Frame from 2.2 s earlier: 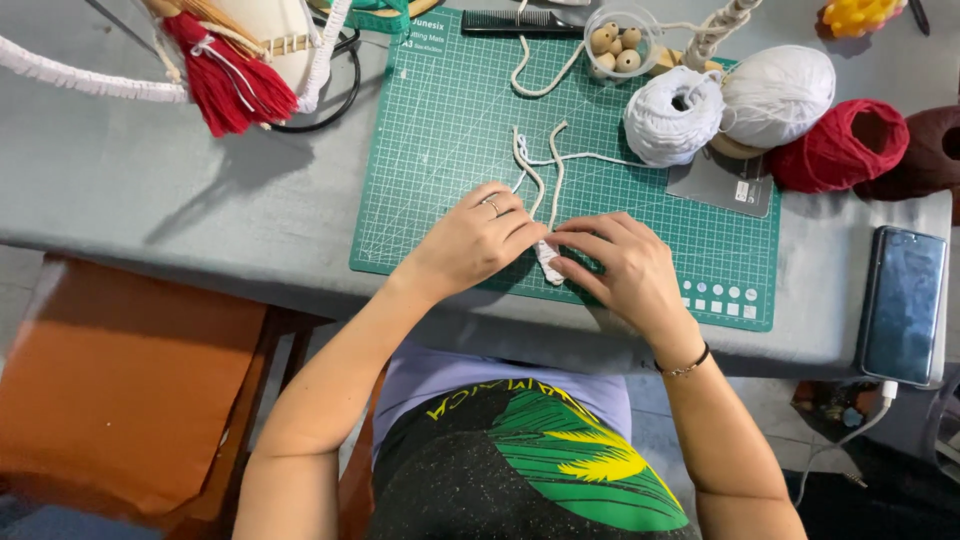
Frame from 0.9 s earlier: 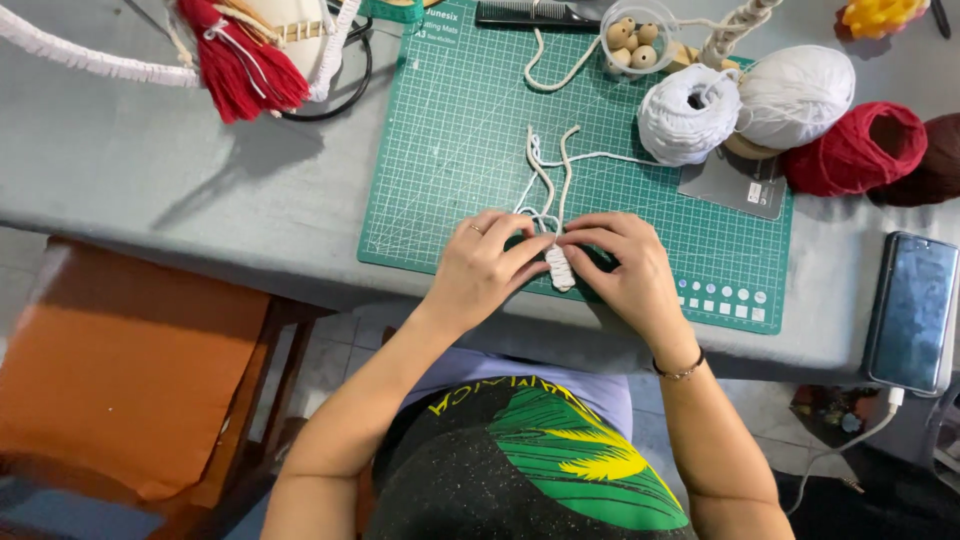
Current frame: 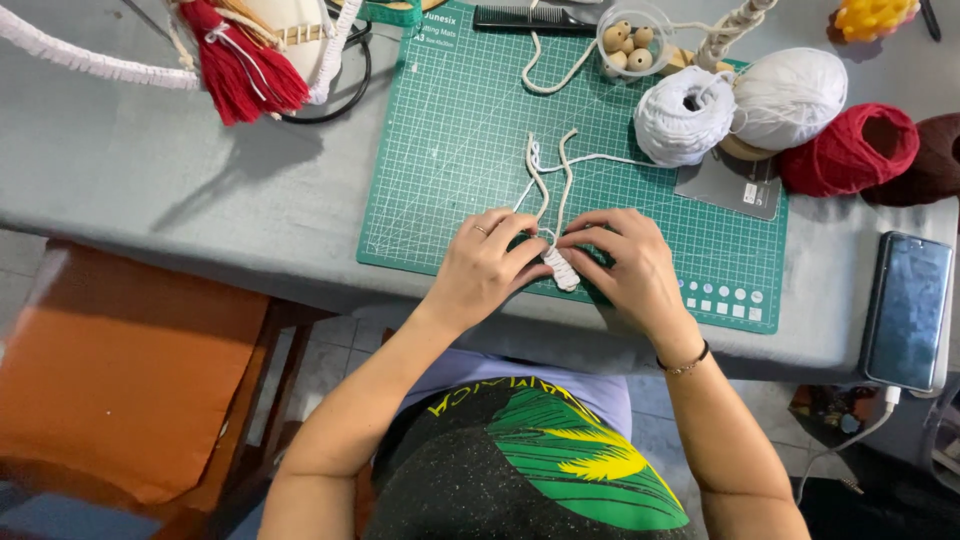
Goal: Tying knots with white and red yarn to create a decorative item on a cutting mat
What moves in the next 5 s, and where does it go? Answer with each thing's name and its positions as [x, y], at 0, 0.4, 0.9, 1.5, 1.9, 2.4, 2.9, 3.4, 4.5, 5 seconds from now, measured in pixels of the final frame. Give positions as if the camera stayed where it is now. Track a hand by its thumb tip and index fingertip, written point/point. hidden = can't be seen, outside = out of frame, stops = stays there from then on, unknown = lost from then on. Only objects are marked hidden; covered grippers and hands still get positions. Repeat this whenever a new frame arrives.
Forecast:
white knotted macramé piece with cord tails: [561, 268] [564, 269] [565, 267] [569, 262] [569, 265] [567, 263] [583, 197] [596, 182] [606, 156] [608, 150]
left hand: [552, 261]/[539, 244] [554, 257]/[538, 254] [543, 253]/[538, 254] [545, 249]/[542, 251] [552, 256]/[550, 250] [556, 239]/[554, 240] [562, 202]/[568, 198] [581, 217]/[576, 194] [590, 189]/[596, 179] [586, 182]/[592, 182]
right hand: [563, 250]/[561, 242] [556, 246]/[547, 240] [556, 245]/[558, 240] [579, 238]/[568, 232] [570, 241]/[559, 235] [569, 242]/[565, 235] [579, 235]/[584, 215] [591, 216]/[592, 213] [629, 170]/[638, 161] [652, 215]/[649, 186]

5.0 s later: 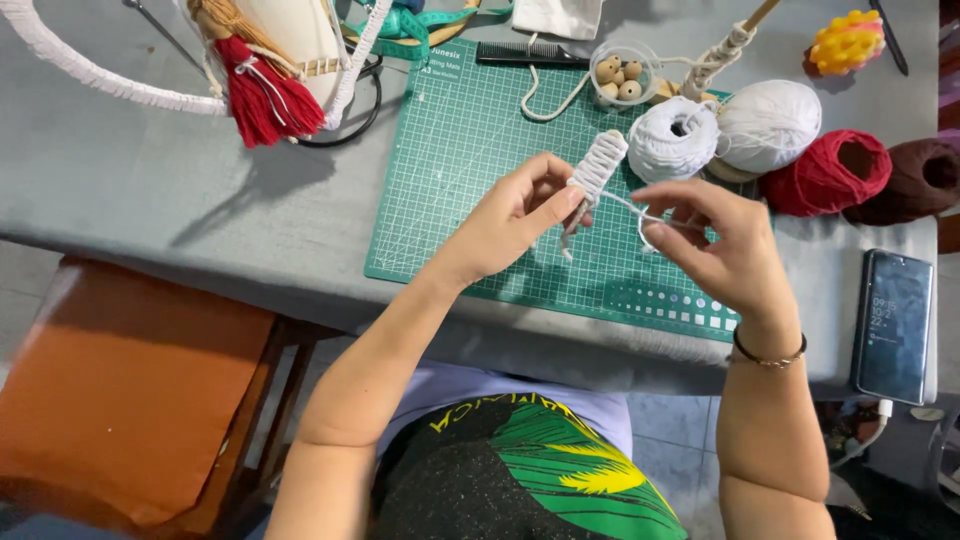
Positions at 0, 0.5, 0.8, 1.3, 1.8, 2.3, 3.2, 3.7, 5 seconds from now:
white knotted macramé piece with cord tails: [598, 165] [606, 192] [605, 219] [627, 242] [640, 239] [629, 214] [616, 202] [622, 235] [629, 219]
left hand: [579, 194]/[584, 194] [589, 213]/[586, 214] [610, 228]/[600, 241] [606, 246]/[601, 254] [605, 246]/[610, 245] [600, 232]/[609, 184] [593, 214]/[597, 199] [604, 233]/[606, 236] [601, 234]/[596, 212]
right hand: [641, 226]/[638, 199] [626, 213]/[616, 219] [612, 227]/[618, 212] [616, 233]/[612, 218] [615, 223]/[611, 220] [607, 227]/[593, 207] [620, 239]/[615, 236] [610, 216]/[613, 205] [603, 205]/[598, 198]

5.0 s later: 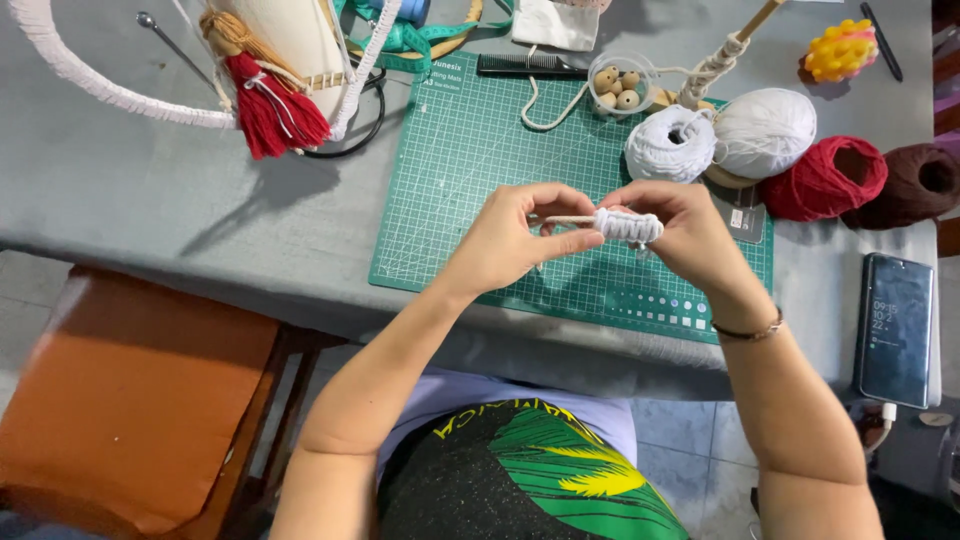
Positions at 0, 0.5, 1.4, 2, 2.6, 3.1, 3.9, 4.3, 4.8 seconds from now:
white knotted macramé piece with cord tails: [627, 226] [613, 186] [611, 191] [608, 195] [596, 192] [594, 192] [578, 196] [580, 201] [571, 200]
left hand: [599, 242]/[595, 220] [603, 212]/[590, 193] [591, 214]/[587, 215] [589, 223]/[587, 226] [579, 215]/[583, 204] [585, 214]/[584, 204] [577, 224]/[576, 210] [584, 233]/[588, 215] [577, 228]/[580, 210]
right hand: [602, 213]/[597, 206] [608, 215]/[602, 215] [590, 224]/[608, 217] [596, 222]/[605, 216] [594, 220]/[596, 218] [589, 226]/[596, 217] [590, 224]/[592, 217] [593, 230]/[594, 220] [589, 235]/[604, 201]

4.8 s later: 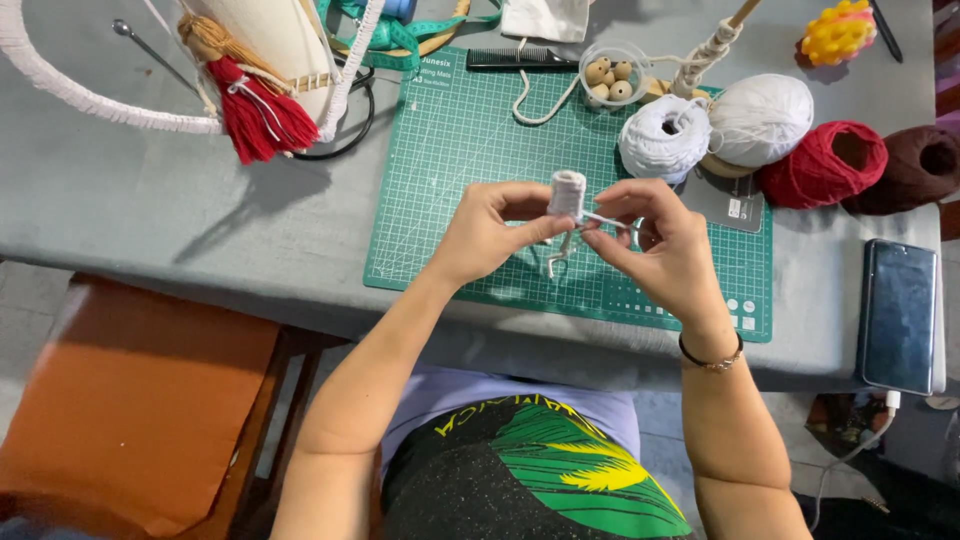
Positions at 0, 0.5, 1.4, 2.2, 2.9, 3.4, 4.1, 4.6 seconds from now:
white knotted macramé piece with cord tails: [567, 197] [567, 184] [574, 202] [579, 198] [607, 167] [605, 168] [598, 164] [602, 153]
left hand: [574, 224]/[577, 206] [577, 217]/[578, 209] [582, 232]/[583, 224] [577, 225]/[576, 201] [577, 195]/[569, 165] [579, 195]/[574, 164] [582, 213]/[605, 216] [548, 213]/[577, 174]
right hand: [587, 231]/[601, 197] [593, 231]/[609, 195] [586, 234]/[599, 187] [580, 225]/[589, 203] [595, 196]/[604, 183] [593, 195]/[604, 181] [606, 187]/[596, 182] [599, 186]/[600, 176]

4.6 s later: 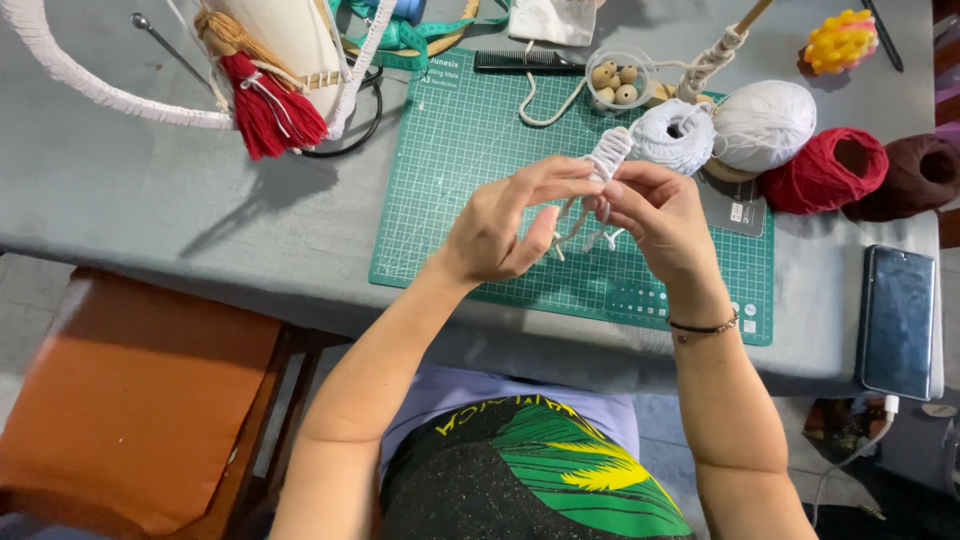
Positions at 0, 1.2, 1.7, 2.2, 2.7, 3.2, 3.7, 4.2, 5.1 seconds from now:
white knotted macramé piece with cord tails: [607, 154] [602, 174] [604, 169] [604, 170] [589, 167] [535, 175] [549, 246] stops
left hand: [554, 212]/[584, 174] [579, 189]/[585, 177] [589, 210]/[581, 175] [601, 213]/[588, 178] [578, 180]/[583, 173] [521, 187]/[526, 174] [537, 234]/[539, 233] [506, 245]/[502, 239] [537, 239]/[533, 226]
right hand: [603, 188]/[604, 178] [607, 179]/[605, 171] [607, 173]/[609, 162] [607, 172]/[615, 162] [608, 198]/[615, 181] [650, 192]/[650, 181] unknown

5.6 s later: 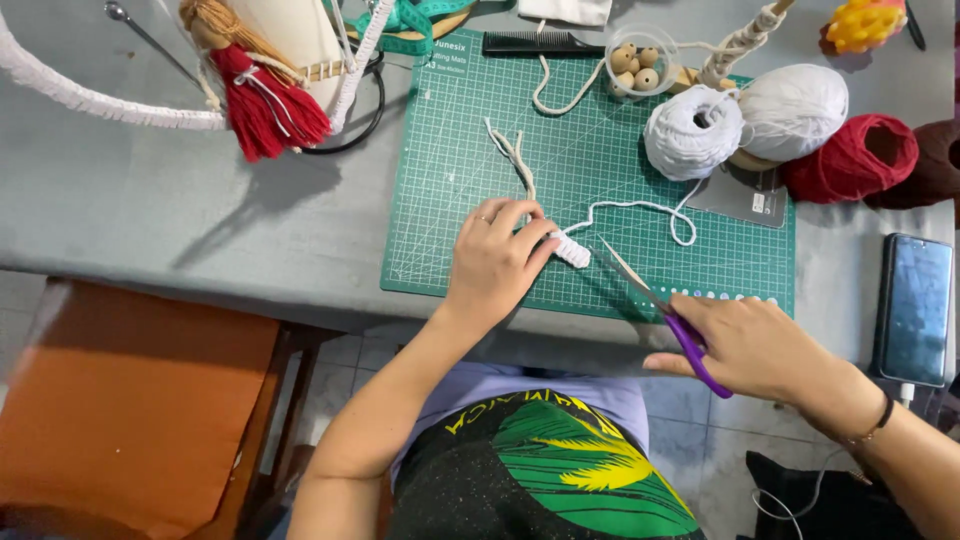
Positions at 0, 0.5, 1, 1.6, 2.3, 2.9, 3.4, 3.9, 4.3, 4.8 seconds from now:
white knotted macramé piece with cord tails: [569, 249] [570, 247] [582, 240] [581, 239] [574, 242] [574, 242] [574, 242] [574, 242] [574, 244] [613, 232]
purple-handled scissors: [667, 314] [673, 314] [640, 272] [619, 252] [666, 286] [747, 214] hidden hidden hidden hidden
left hand: [558, 236]/[550, 230] [575, 241]/[588, 246] [571, 264]/[602, 225] [573, 263]/[601, 222] [594, 237]/[610, 211] [586, 172]/[592, 146] [461, 319]/[469, 308] [522, 249]/[523, 246] [550, 234]/[557, 218] [581, 245]/[582, 227]
right hand: [647, 367]/[692, 336] [655, 367]/[693, 325] [618, 322]/[664, 289] [594, 300]/[645, 274] [655, 326]/[697, 299] [818, 271]/[760, 212] unknown

